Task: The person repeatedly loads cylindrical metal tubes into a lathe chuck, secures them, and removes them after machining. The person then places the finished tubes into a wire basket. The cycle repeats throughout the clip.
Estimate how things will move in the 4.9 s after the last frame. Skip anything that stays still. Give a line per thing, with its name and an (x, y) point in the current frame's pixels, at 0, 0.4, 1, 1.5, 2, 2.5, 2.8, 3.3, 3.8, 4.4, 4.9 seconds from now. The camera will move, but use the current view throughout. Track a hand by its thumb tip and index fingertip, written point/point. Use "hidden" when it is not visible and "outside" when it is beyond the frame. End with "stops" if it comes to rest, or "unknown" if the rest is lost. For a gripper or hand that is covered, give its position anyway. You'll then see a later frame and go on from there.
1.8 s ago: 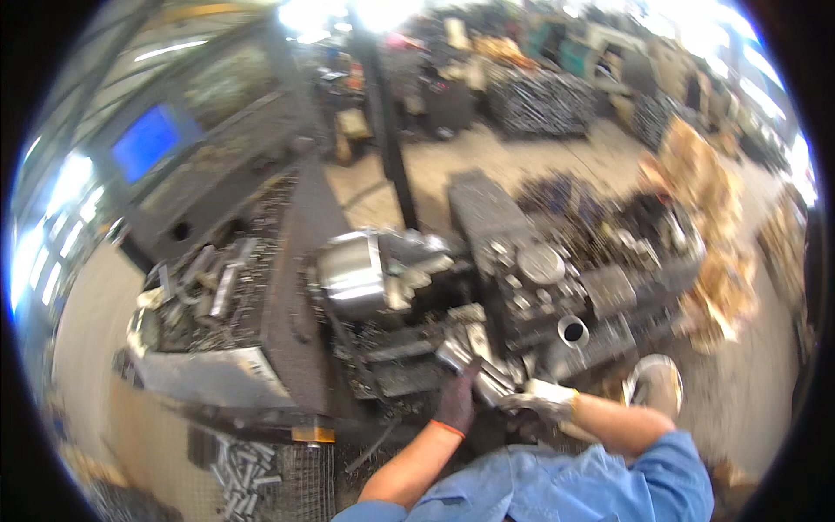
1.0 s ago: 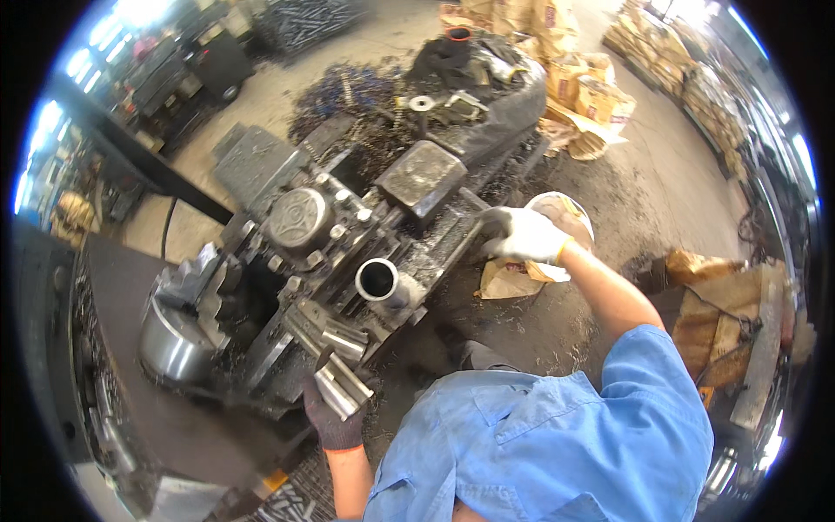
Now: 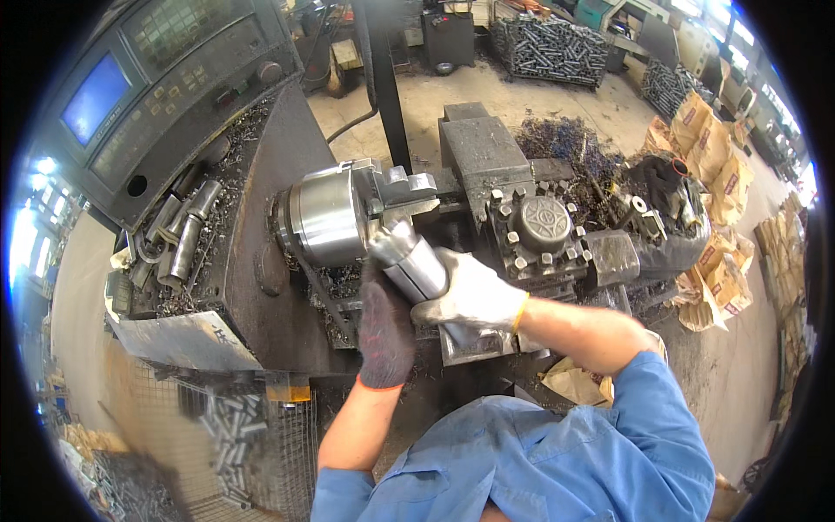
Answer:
steel tube: (415, 268) (464, 191) (418, 196) (429, 199) (429, 199) hidden hidden hidden hidden hidden hidden
metal half sleeve: (398, 265) (457, 199) hidden hidden hidden hidden hidden hidden hidden hidden hidden
metal half sleeve: (417, 257) (456, 186) hidden hidden hidden hidden hidden hidden hidden hidden hidden
left hand: (384, 278)/(387, 252) (346, 383)/(352, 373) (284, 411)/(299, 413) (286, 386)/(257, 382) (254, 136)/(216, 103) outside outside outside outside outside outside
right hand: (415, 319)/(420, 262) (487, 196)/(469, 174) (459, 208)/(441, 182) (522, 276)/(502, 244) (529, 347)/(517, 332) (422, 443)/(409, 439) outside outside outside (250, 506)/(252, 502) (248, 503)/(258, 505)

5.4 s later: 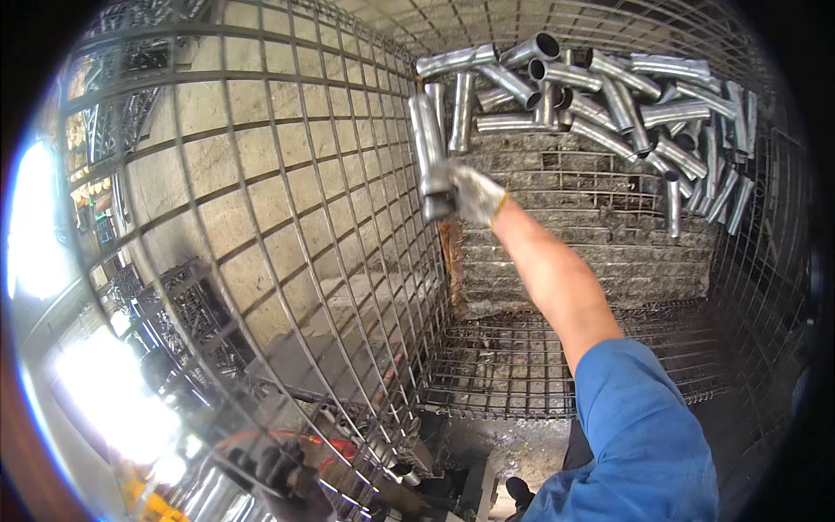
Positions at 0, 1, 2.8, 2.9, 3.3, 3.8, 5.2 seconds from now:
steel tube: (431, 154) outside outside stops
left hand: (308, 472)/(292, 447) outside outside outside outside outside outside
right hand: (431, 163)/(428, 173) outside outside outside outside outside outside

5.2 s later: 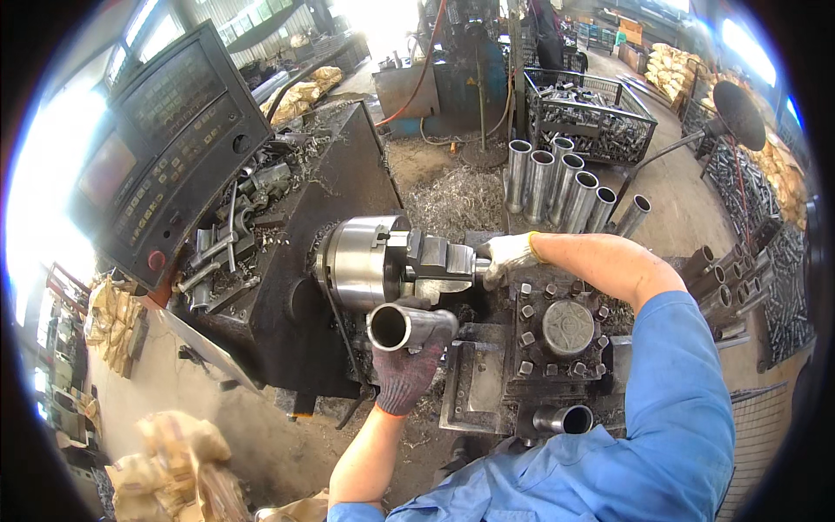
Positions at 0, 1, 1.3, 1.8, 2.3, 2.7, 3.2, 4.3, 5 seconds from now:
steel tube: (410, 326) (404, 333) (417, 323) (494, 364) (492, 365) (485, 374) stops
steel tube: (459, 266) (456, 264) (480, 267) (478, 263) (513, 263) (469, 353) (477, 428) (407, 428) (418, 406)
metal half sleeve: hidden hidden hidden hidden (500, 270) (444, 346) (439, 429) (394, 419) (400, 382)
metal half sleeve: hidden hidden hidden hidden (501, 255) (459, 317) (459, 412) (459, 412) (420, 382)
left hand: (446, 327)/(418, 302) (439, 324)/(421, 305) (447, 332)/(432, 308) (506, 379)/(494, 349) (502, 386)/(485, 348) (429, 428)/(416, 361) (430, 409)/(443, 398) (362, 394)/(406, 392) (361, 380)/(401, 356)
right hand: (487, 286)/(472, 270) (493, 287)/(493, 273) (504, 289)/(497, 273) (501, 289)/(505, 273) (533, 277)/(529, 252) (505, 391)/(509, 316) (478, 463)/(487, 442) (486, 438)/(488, 418) (405, 427)/(436, 395)

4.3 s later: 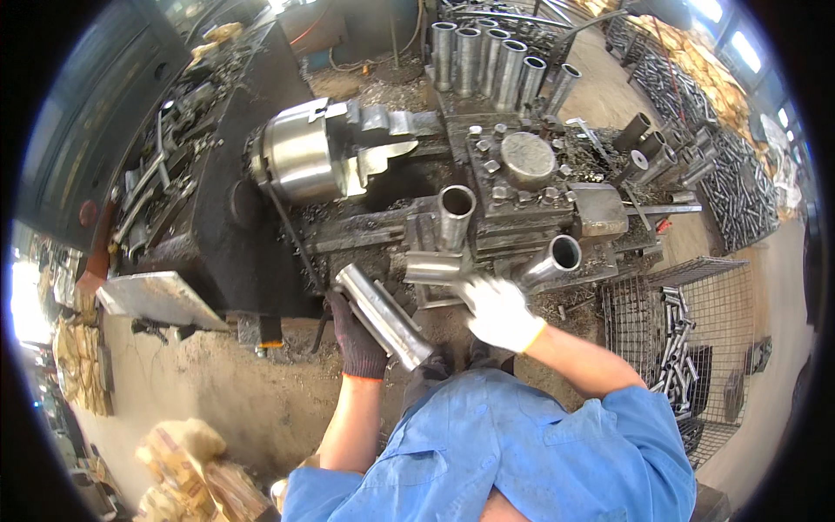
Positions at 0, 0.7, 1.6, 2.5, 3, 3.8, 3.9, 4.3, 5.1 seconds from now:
steel tube: (548, 264) (548, 264) (548, 264) (548, 264) (548, 264) (548, 264) (548, 264) (519, 287) outside
steel tube: (386, 317) (394, 274) (454, 115) (397, 132) (407, 133) (407, 133) (407, 133) (407, 133) hidden
metal half sleeve: (369, 313) (366, 256) (440, 130) hidden hidden hidden hidden hidden hidden
metal half sleeve: (434, 268) (390, 245) (437, 117) hidden hidden hidden hidden hidden hidden
left hand: (327, 293)/(374, 279) (324, 262)/(360, 230) (369, 269)/(363, 260) (255, 367)/(273, 368) (222, 334)/(201, 338) (210, 216)/(182, 194) (351, 296)/(339, 281) (450, 425)/(434, 420) outside/(610, 521)
right hand: (471, 309)/(467, 287) (386, 305)/(408, 266) (481, 119)/(465, 101) (426, 153)/(404, 127) (595, 155)/(596, 137) (605, 270)/(602, 252) (589, 276)/(587, 251) (502, 302)/(501, 276) outside

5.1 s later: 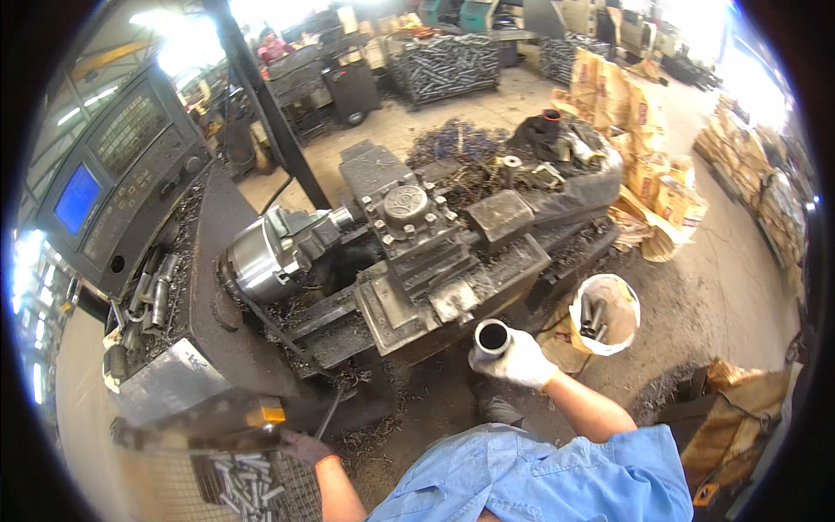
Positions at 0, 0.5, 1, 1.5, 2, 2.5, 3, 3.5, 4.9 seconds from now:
steel tube: (329, 223) (329, 223) (329, 223) (338, 216) (347, 184) (374, 324) (563, 340) (599, 285) hidden
metal half sleeve: hidden hidden hidden hidden hidden (361, 314) (366, 356) (403, 346) (321, 216)
metal half sleeve: hidden hidden hidden hidden hidden (389, 304) (389, 304) (389, 304) (318, 206)
steel tube: (491, 345) (454, 281) (454, 281) (454, 281) (454, 281) (454, 281) (454, 281) (454, 281) (327, 202)
left hand: (283, 427)/(284, 426) (274, 430)/(280, 431) (293, 285)/(250, 253) (279, 255)/(245, 235) (283, 239)/(250, 224) (380, 312)/(384, 307) (346, 334)/(368, 328) (386, 318)/(404, 314) (291, 315)/(289, 295)
right hand: (475, 364)/(484, 347) (456, 228)/(441, 220) (400, 184)/(410, 181) (364, 232)/(372, 229) (385, 182)/(374, 165) (397, 343)/(403, 348) (579, 369)/(584, 366) (483, 301)/(483, 264) (362, 208)/(342, 184)

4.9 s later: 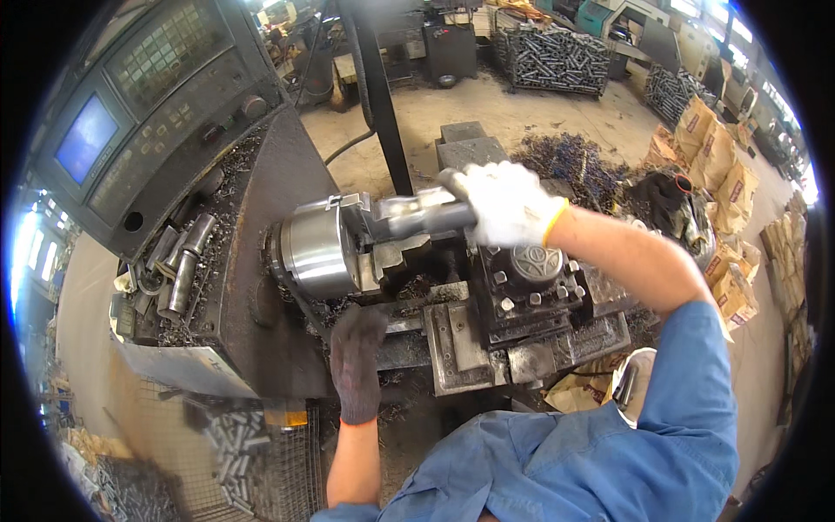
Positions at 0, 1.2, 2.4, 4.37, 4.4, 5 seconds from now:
steel tube: (437, 215) (414, 234) hidden hidden hidden hidden
left hand: (355, 351)/(353, 311) (289, 426)/(295, 426) (434, 491)/(421, 492) outside outside outside
right hand: (476, 234)/(457, 191) (485, 237)/(474, 195) (456, 436)/(438, 431) unknown

